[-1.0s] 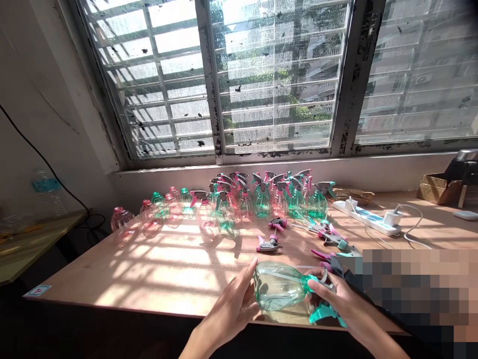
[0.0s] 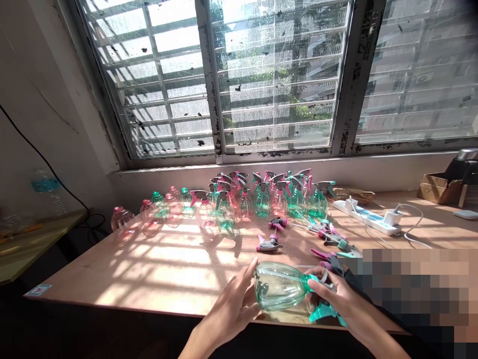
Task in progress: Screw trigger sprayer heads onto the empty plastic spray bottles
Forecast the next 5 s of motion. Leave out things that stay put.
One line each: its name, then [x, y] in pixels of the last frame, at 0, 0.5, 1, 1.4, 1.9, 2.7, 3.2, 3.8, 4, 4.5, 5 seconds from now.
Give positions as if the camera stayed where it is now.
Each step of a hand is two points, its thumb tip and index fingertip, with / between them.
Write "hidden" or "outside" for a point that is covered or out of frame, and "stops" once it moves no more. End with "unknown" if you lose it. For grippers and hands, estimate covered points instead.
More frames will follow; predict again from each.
left hand: [255, 309]/[253, 258] [258, 311]/[253, 257] [262, 312]/[253, 257] [262, 314]/[255, 260] [259, 310]/[254, 261] [261, 321]/[253, 259] [263, 318]/[253, 260] [256, 319]/[258, 263] [258, 318]/[255, 258] stops

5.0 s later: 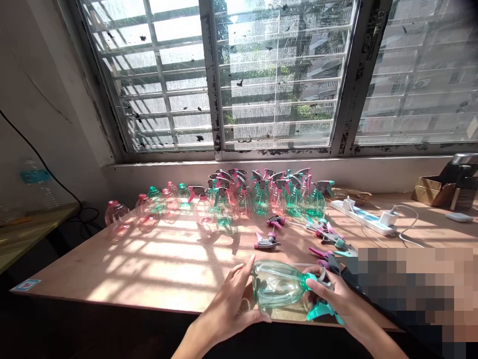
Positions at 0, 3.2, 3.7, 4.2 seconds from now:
clear green plastic bottle: [278, 285] [287, 282] [285, 282] [294, 280]
right hand: [305, 278]/[304, 276] [313, 276]/[313, 275] [312, 277]/[310, 276] [313, 275]/[309, 274]

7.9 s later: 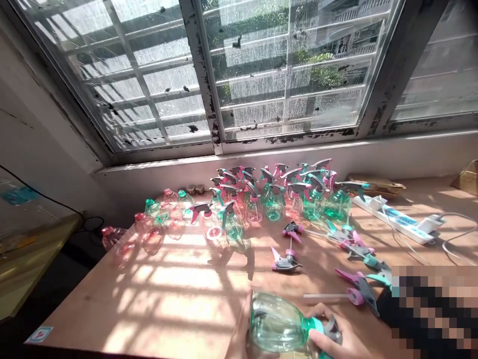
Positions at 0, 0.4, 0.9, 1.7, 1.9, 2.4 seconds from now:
teal and gray trigger sprayer head: [327, 334] [338, 340] [334, 336] [332, 347] [334, 346] [334, 341]
left hand: [271, 347]/[250, 288] [281, 352]/[256, 285] [283, 346]/[264, 287] [279, 350]/[255, 287] stops
right hand: [310, 324]/[308, 319] [317, 324]/[316, 318] [316, 323]/[312, 308] [314, 337]/[310, 322] [317, 335]/[311, 322] [318, 328]/[311, 317]

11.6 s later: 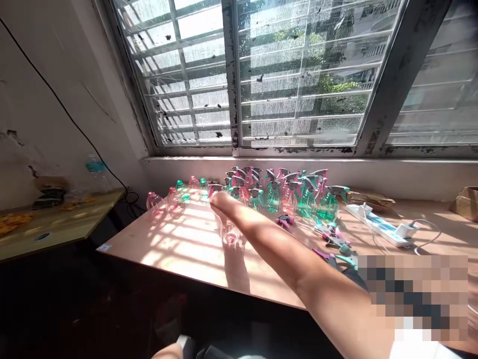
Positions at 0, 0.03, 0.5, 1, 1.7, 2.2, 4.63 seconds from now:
clear pink plastic bottle: [231, 231] [231, 231] [225, 225] [229, 224] [235, 232] [239, 238] [263, 259]
pink and gray trigger sprayer head: hidden hidden hidden [286, 210] [280, 217] hidden [298, 263]

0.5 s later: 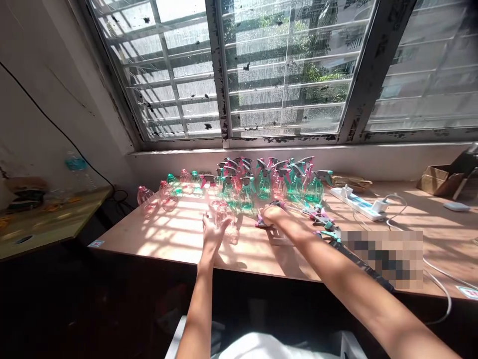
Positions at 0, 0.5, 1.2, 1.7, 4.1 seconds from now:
clear pink plastic bottle: [219, 214] [223, 213] [228, 220] [233, 226] [256, 243]
pink and gray trigger sprayer head: hidden [275, 194] [270, 201] hidden [287, 240]
left hand: [219, 214]/[211, 206] [237, 226]/[231, 217] unknown

